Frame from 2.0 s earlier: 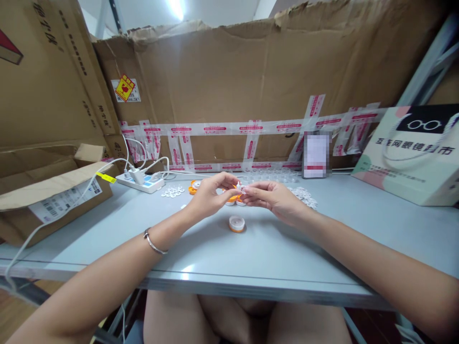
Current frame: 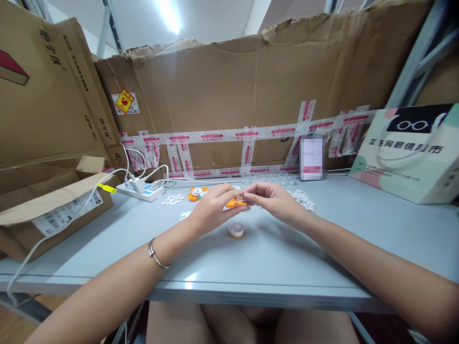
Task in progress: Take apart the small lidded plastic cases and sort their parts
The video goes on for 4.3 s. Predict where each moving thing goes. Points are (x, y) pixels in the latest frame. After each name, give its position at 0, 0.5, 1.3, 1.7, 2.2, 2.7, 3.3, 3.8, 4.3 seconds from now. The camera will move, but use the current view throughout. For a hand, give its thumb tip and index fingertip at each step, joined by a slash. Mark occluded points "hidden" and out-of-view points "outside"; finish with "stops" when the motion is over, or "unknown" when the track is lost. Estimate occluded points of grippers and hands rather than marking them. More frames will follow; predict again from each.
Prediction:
white round case body: (236, 228) (236, 228) (236, 227) (238, 224) (240, 201) (218, 187) (225, 188) stops
flat white plastic piece: (240, 195) (297, 196) hidden hidden hidden hidden hidden hidden hidden
left hand: (245, 207)/(245, 196) (237, 200)/(239, 194) (240, 243)/(234, 228) (240, 242)/(237, 231) (235, 204)/(243, 198) (214, 188)/(216, 189) (221, 186)/(225, 187) (239, 231)/(239, 229) (239, 226)/(238, 231)
right hand: (242, 195)/(242, 198) (297, 195)/(300, 196) (241, 235)/(241, 221) (239, 232)/(242, 224) (240, 206)/(237, 199) (248, 193)/(245, 191) (247, 200)/(245, 202) (241, 247)/(241, 229) (240, 244)/(242, 228)

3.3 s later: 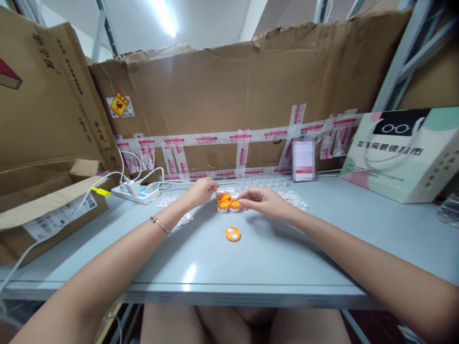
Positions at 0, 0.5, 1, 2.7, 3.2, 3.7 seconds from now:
small white lid insert: (232, 233) (232, 232) (232, 229) (181, 216) hidden hidden
left hand: (215, 188)/(219, 189) (230, 233)/(231, 231) (230, 228)/(230, 232) (174, 215)/(177, 219) (215, 217)/(218, 219) (234, 233)/(237, 238)
right hand: (237, 203)/(236, 204) (232, 249)/(232, 230) (231, 245)/(234, 230) (231, 242)/(232, 228) (236, 242)/(227, 232) (234, 245)/(233, 235)

